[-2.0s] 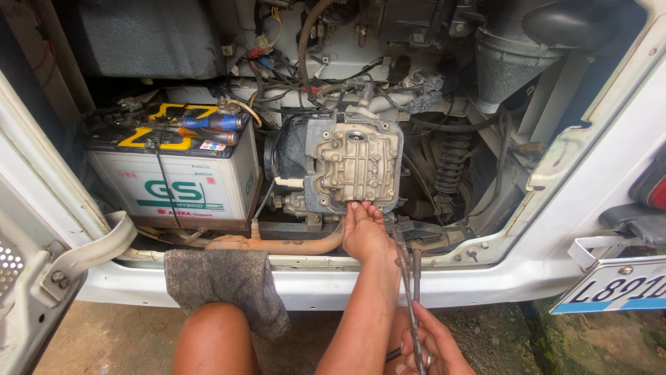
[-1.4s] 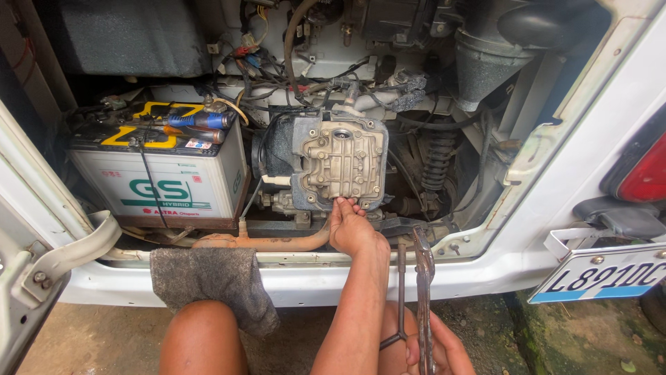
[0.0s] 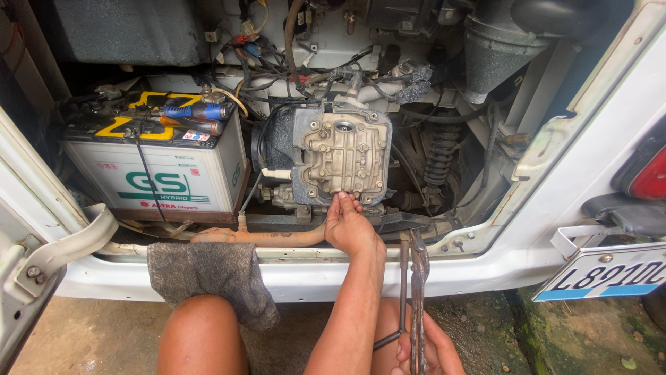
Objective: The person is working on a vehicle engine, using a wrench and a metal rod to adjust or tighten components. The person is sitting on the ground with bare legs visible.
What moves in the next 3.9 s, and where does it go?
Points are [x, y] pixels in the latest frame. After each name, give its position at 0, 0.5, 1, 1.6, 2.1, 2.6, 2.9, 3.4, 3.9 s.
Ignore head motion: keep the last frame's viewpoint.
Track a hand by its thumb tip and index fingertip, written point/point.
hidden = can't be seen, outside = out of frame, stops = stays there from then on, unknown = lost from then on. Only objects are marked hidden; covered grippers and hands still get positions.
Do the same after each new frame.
metal slip-joint pliers: [418, 302] [416, 304] [410, 304] [409, 303] [405, 302] [406, 303] [405, 302] [408, 303] [385, 251]
left hand: [341, 193]/[343, 190] [340, 193]/[341, 189] [340, 194]/[342, 190] [340, 194]/[341, 190] [340, 194]/[342, 190] [339, 193]/[341, 189] [340, 193]/[341, 190] [339, 194]/[341, 191] [364, 227]/[380, 227]
right hand: [397, 361]/[423, 314] [396, 364]/[420, 314] [393, 363]/[418, 315] [391, 363]/[416, 315] [393, 362]/[412, 317] [391, 365]/[414, 317] [391, 367]/[411, 317] [397, 369]/[417, 320] [417, 292]/[401, 239]

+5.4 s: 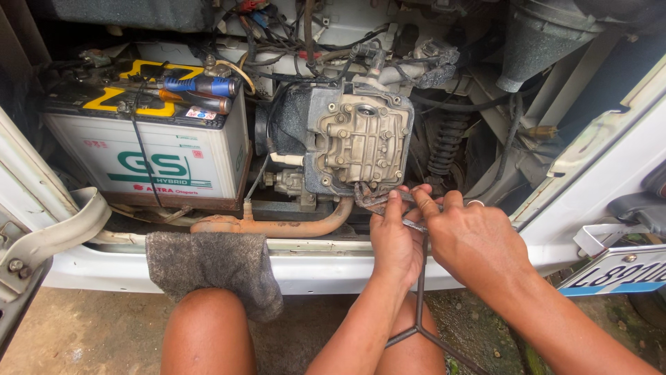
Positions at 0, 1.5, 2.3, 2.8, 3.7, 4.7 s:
metal slip-joint pliers: [408, 214] [284, 239] [312, 250] [309, 256] [340, 282] [297, 260]
Y-shaped socket wrench: [418, 327] [441, 328] [402, 257] [400, 252] [394, 249] [412, 307]
left hand: [392, 191]/[406, 191] [270, 201]/[295, 200] [309, 223]/[326, 223] [306, 221]/[323, 221] [360, 271]/[356, 262] [288, 226]/[310, 228]
right hand: [440, 226]/[421, 183] [431, 329]/[430, 316] [385, 239]/[386, 232] [381, 231]/[380, 216] [380, 225]/[377, 213] [407, 322]/[409, 273]

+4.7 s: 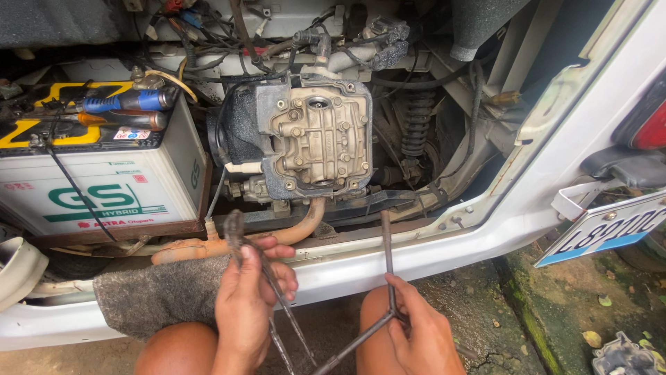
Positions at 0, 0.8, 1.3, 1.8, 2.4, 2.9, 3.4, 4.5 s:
metal slip-joint pliers: [262, 281] [340, 237] [365, 230] [377, 212] [379, 206] stops
Y-shaped socket wrench: [393, 312] [380, 298] stops
left hand: [245, 246]/[273, 242] [340, 219]/[339, 201] [358, 216]/[355, 195] [354, 198]/[376, 207] [350, 198]/[367, 203] stops
right hand: [394, 322]/[390, 271] [349, 299]/[374, 254] [390, 264]/[399, 243] [410, 250]/[403, 230] [415, 247]/[408, 230] [412, 242]/[410, 230] [406, 241]/[406, 230] [409, 230]/[409, 219]

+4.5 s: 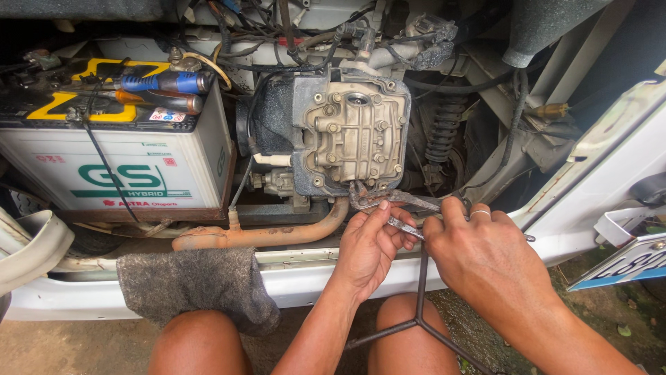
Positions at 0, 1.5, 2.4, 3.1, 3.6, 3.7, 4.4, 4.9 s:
metal slip-joint pliers: [414, 211] [367, 247] [216, 258] [214, 258] [184, 264] stops
Y-shaped socket wrench: [418, 320] [418, 320] [415, 289] [402, 267] [393, 272] [397, 269] [394, 265] [389, 259]
left hand: [383, 202]/[403, 212] [335, 208]/[360, 208] [169, 205]/[214, 191] [165, 204]/[208, 190] [130, 208]/[165, 216] [120, 209]/[155, 218] [116, 210]/[152, 217] [120, 208]/[159, 211]
right hand: [450, 243]/[450, 232] [475, 313]/[499, 284] [410, 268]/[403, 245] [388, 246]/[386, 222] [387, 255]/[383, 227] [399, 264]/[386, 226] [376, 247]/[383, 215] [371, 240]/[376, 218]

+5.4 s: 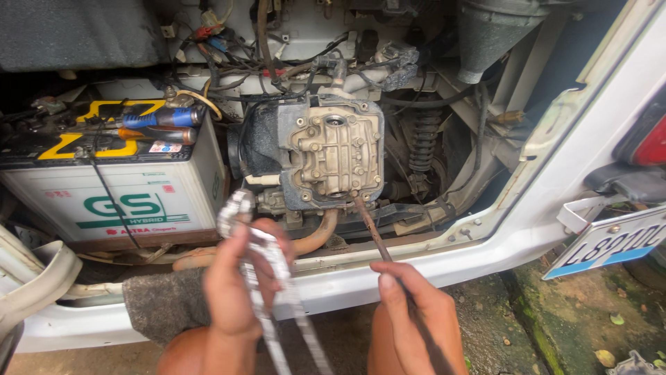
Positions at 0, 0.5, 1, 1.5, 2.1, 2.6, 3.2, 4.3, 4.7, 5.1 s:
metal slip-joint pliers: [264, 271] [451, 296] [449, 300] [445, 311] [432, 314] [429, 314] [430, 314] [428, 314] [421, 315] [420, 317]
Y-shaped socket wrench: [400, 281] [472, 333] [460, 327] [460, 346] [447, 348] [445, 348] [446, 350] [444, 349] [438, 351] [436, 351]
left hand: [245, 231]/[282, 245] [368, 228]/[376, 231] [349, 196]/[348, 191] [341, 193]/[340, 188] [342, 195]/[341, 191] [343, 194]/[342, 190] stops
right hand: [387, 282]/[378, 269] [442, 356]/[461, 302] [452, 342]/[452, 307] [435, 374]/[451, 310] [440, 363]/[438, 313] [442, 361]/[436, 316] [440, 366]/[434, 318] [433, 343]/[426, 313] [430, 336]/[422, 311] [428, 328]/[419, 309]

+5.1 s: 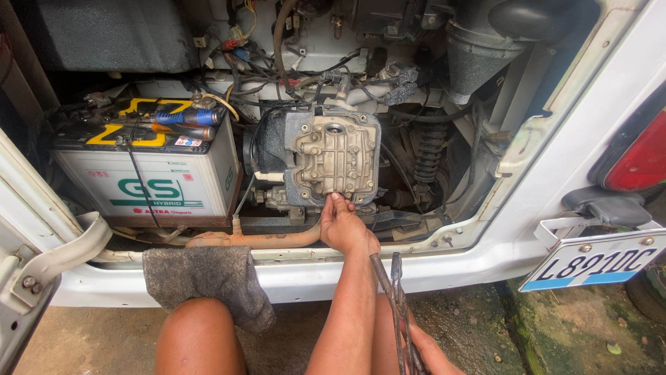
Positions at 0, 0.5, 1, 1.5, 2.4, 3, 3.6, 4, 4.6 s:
metal slip-joint pliers: [400, 315] [396, 316] [397, 316] [398, 317] [400, 317] [396, 319] [397, 319] [401, 320] [346, 263]
Y-shaped socket wrench: [411, 346] [410, 348] [409, 349] [411, 350] [411, 349] [409, 350] [410, 352] [415, 353] [373, 316]
left hand: [335, 193]/[335, 190] [332, 194]/[333, 188] [334, 193]/[334, 188] [333, 192]/[333, 188] [332, 193]/[333, 189] [333, 192]/[334, 189] [332, 192]/[332, 188] [332, 194]/[333, 191] [326, 249]/[343, 229]
right hand: [405, 324]/[401, 307] [409, 349]/[404, 323] [405, 327]/[392, 333] [406, 325]/[400, 311] [405, 326]/[400, 306] [407, 329]/[400, 315] [407, 333]/[401, 311] [408, 335]/[402, 314] [348, 319]/[360, 267]

